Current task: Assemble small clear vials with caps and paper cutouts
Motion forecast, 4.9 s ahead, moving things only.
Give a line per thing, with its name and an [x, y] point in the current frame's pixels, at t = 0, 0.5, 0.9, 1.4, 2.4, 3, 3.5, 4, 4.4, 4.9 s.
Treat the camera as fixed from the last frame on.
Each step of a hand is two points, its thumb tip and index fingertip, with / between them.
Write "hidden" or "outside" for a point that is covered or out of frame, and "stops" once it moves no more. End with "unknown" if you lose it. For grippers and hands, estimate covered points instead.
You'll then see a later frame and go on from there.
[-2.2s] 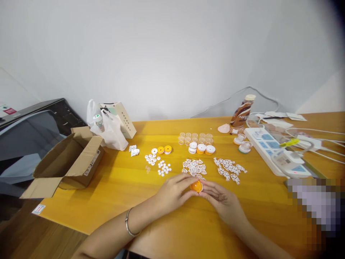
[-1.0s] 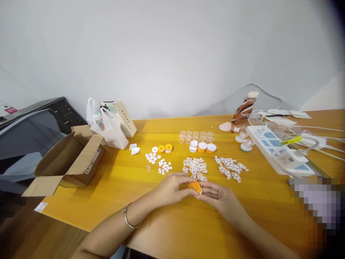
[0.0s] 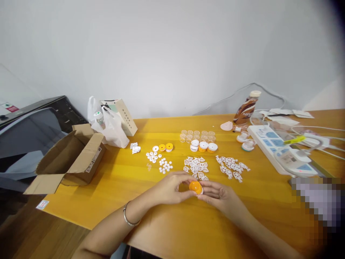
orange plastic cap: [195, 187] [195, 190] [196, 190] [197, 190] [193, 174] [189, 192] [189, 202] stops
white round plastic base: [201, 192] [201, 194] [201, 196] [201, 198] [203, 186] [206, 182] [200, 185] [196, 198] [198, 200] [200, 202]
left hand: [197, 194]/[201, 184] [194, 195]/[203, 186] [195, 196]/[201, 189] [197, 195]/[202, 186] [190, 177]/[196, 167] [190, 199]/[196, 190] [193, 194]/[195, 189] [188, 194]/[192, 196] [191, 197]/[193, 196] [189, 201]/[198, 203]
right hand: [198, 196]/[195, 184] [199, 197]/[196, 186] [199, 198]/[195, 186] [201, 196]/[194, 186] [205, 193]/[202, 178] [209, 189]/[206, 175] [203, 192]/[199, 178] [198, 205]/[192, 192] [200, 206]/[192, 191] [203, 208]/[194, 193]

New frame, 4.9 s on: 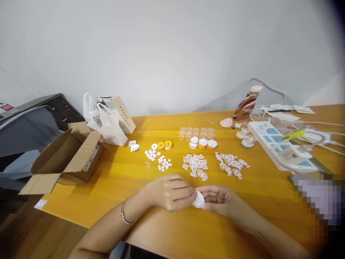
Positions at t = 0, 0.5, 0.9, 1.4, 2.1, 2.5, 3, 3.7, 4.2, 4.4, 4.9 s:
orange plastic cap: [188, 200] [188, 200] [188, 200] [189, 174] [197, 185] [198, 190] [194, 190] [194, 197] stops
white round plastic base: [199, 200] [199, 201] [202, 183] [204, 179] [203, 185] hidden hidden hidden hidden hidden hidden
left hand: [188, 199]/[197, 201] [188, 199]/[198, 200] [189, 193]/[194, 182] [187, 181]/[192, 169] [196, 192]/[203, 179] [195, 194]/[205, 186] [196, 201]/[204, 188] [193, 203]/[195, 194] [184, 186]/[190, 184] [185, 186]/[189, 185] [179, 170]/[186, 163]
right hand: [202, 206]/[193, 190] [202, 208]/[193, 193] [205, 189]/[199, 175] [207, 185]/[204, 173] [202, 193]/[197, 179] [200, 196]/[194, 182] [199, 195]/[197, 186] [197, 200]/[197, 198] [223, 166]/[232, 168] [222, 169]/[234, 172] [222, 168]/[229, 171]

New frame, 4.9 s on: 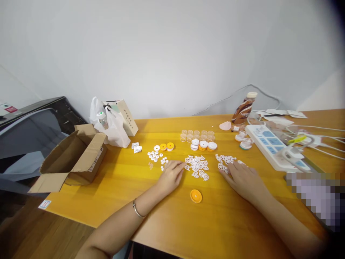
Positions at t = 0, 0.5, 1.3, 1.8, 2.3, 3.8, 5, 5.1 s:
printed paper cutout: [222, 167] [219, 166] [197, 174] [195, 173] [195, 174] [195, 172] [195, 171] [196, 169]
printed paper cutout: [188, 167] [188, 167] [183, 168] [185, 166] [193, 172] [194, 171] [194, 170] [196, 168]
left hand: [182, 171]/[188, 164] [185, 169]/[188, 168] [183, 170]/[186, 167] [188, 169]/[191, 164] [192, 171]/[203, 171] [196, 171]/[195, 172] [196, 170]/[197, 165] [193, 167]/[195, 162]
right hand: [222, 169]/[228, 171] [219, 169]/[222, 175] [201, 172]/[200, 172] [199, 174]/[197, 173] [199, 174]/[196, 174] [199, 175]/[198, 176] [198, 177]/[199, 172] [200, 175]/[201, 170]

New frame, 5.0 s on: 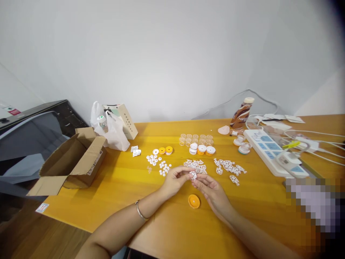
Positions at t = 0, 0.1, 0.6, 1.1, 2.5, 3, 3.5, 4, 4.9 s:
left hand: [194, 175]/[195, 170] [191, 172]/[193, 166] [186, 169]/[189, 166] [183, 172]/[184, 174] [189, 180]/[196, 179] [190, 180]/[196, 179] [191, 180]/[196, 175] [193, 176]/[192, 174] [194, 177]/[192, 177]
right hand: [196, 181]/[197, 176] [198, 179]/[199, 175] [203, 175]/[204, 172] [201, 177]/[201, 175] [194, 184]/[193, 182] [193, 184]/[192, 182] [196, 181]/[194, 182] [196, 180]/[195, 180] [196, 179]/[195, 184]

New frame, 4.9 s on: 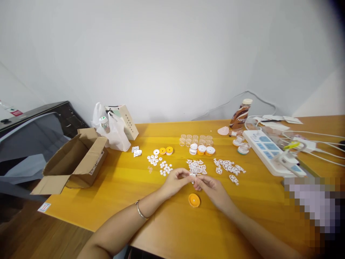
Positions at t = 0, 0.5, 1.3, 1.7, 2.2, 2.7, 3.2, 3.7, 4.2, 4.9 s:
orange plastic cap: [194, 200] [194, 200] [193, 193] [193, 193] [193, 193] [195, 180] [201, 176] [204, 174] [200, 178] [202, 180]
printed paper cutout: [193, 177] [194, 193] [192, 188] [192, 188] [192, 190] [193, 175] [200, 170] [203, 167] [199, 170] [201, 174]
clear plastic vial: [182, 142] [182, 142] [182, 142] [182, 142] [182, 142] [182, 142] [182, 142] [183, 142] [194, 160] [201, 170]
left hand: [194, 176]/[192, 177] [194, 197]/[196, 192] [193, 192]/[194, 189] [193, 193]/[192, 191] [193, 194]/[190, 192] [192, 178]/[193, 172] [181, 151]/[181, 146] [184, 142]/[183, 139] [194, 160]/[196, 155] [201, 175]/[203, 167]
right hand: [196, 178]/[196, 183] [194, 205]/[194, 199] [192, 195]/[190, 192] [191, 195]/[190, 193] [192, 196]/[189, 192] [194, 185]/[189, 175] [202, 177]/[199, 171] [205, 175]/[206, 170] [203, 178]/[199, 173] [201, 180]/[198, 176]

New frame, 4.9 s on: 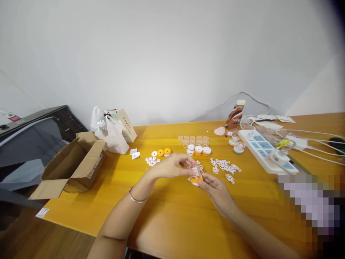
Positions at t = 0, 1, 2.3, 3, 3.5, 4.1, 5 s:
left hand: [196, 174]/[198, 167] [194, 177]/[202, 169] [196, 180]/[205, 177] [194, 174]/[202, 169] [196, 173]/[201, 167] [200, 174]/[198, 170] [196, 184]/[197, 176]

